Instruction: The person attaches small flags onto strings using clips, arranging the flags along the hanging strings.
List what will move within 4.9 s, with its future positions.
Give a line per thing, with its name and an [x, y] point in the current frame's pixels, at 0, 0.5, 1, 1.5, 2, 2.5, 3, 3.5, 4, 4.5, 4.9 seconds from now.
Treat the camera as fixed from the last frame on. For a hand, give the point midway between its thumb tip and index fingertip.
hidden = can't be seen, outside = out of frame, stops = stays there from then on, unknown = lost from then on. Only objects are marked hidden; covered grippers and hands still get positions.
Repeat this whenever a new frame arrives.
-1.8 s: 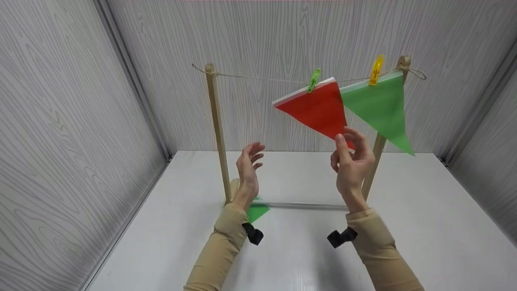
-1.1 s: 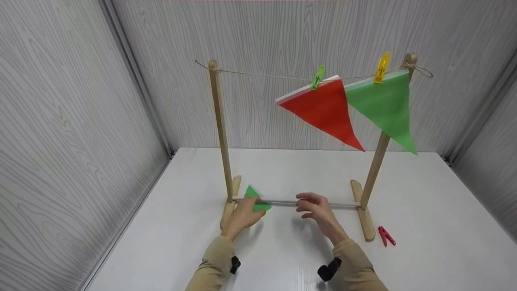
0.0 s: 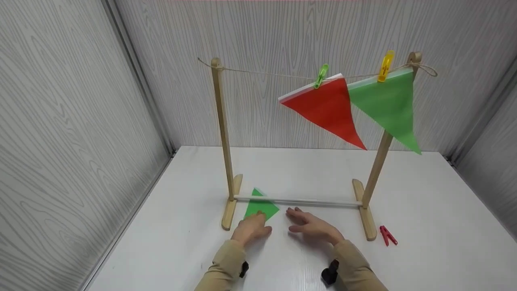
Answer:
green triangular flag: [259, 209] [267, 216] [271, 226] [270, 227] [276, 232] [278, 233] [279, 230] [277, 231] [280, 227] [280, 223] [279, 222]
left hand: [263, 220] [269, 227] [266, 217] [257, 210] [255, 210] [253, 210] [255, 209] [260, 205] [263, 200] stops

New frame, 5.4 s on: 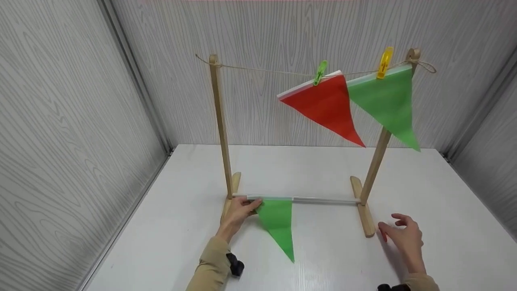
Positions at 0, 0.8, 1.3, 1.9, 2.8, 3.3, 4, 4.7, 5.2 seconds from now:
green triangular flag: [278, 220] [279, 220] [280, 221] [280, 221] [278, 216] [277, 214] [271, 199] [266, 183] [258, 168]
red clothespin: [385, 232] [386, 230] [386, 230] [386, 229] [384, 215] [377, 212] [360, 210] [344, 194] [343, 184]
left hand: [259, 196] [261, 197] [261, 198] [260, 196] [257, 195] [257, 192] [251, 181] [243, 166] [234, 151]
right hand: [382, 215] [382, 225] [382, 227] [383, 225] [383, 209] [377, 206] [359, 199] [350, 183] [347, 174]

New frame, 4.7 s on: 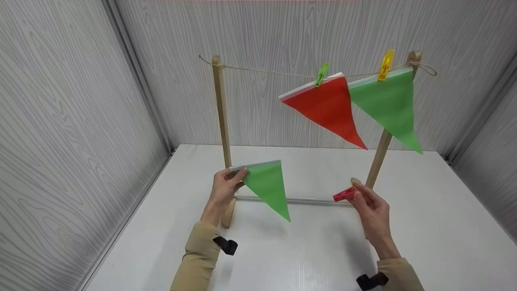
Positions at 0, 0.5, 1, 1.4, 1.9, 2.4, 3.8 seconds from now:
green triangular flag: [267, 184] [259, 168] [251, 155] [252, 141] [250, 129] [249, 117] [250, 100]
red clothespin: [345, 195] [344, 185] [329, 167] [319, 144] [301, 113] [288, 93] [266, 63]
left hand: [244, 166] [236, 152] [229, 135] [227, 122] [226, 109] [223, 96] [225, 75]
right hand: [351, 185] [348, 175] [334, 157] [324, 135] [308, 106] [298, 86] [271, 50]

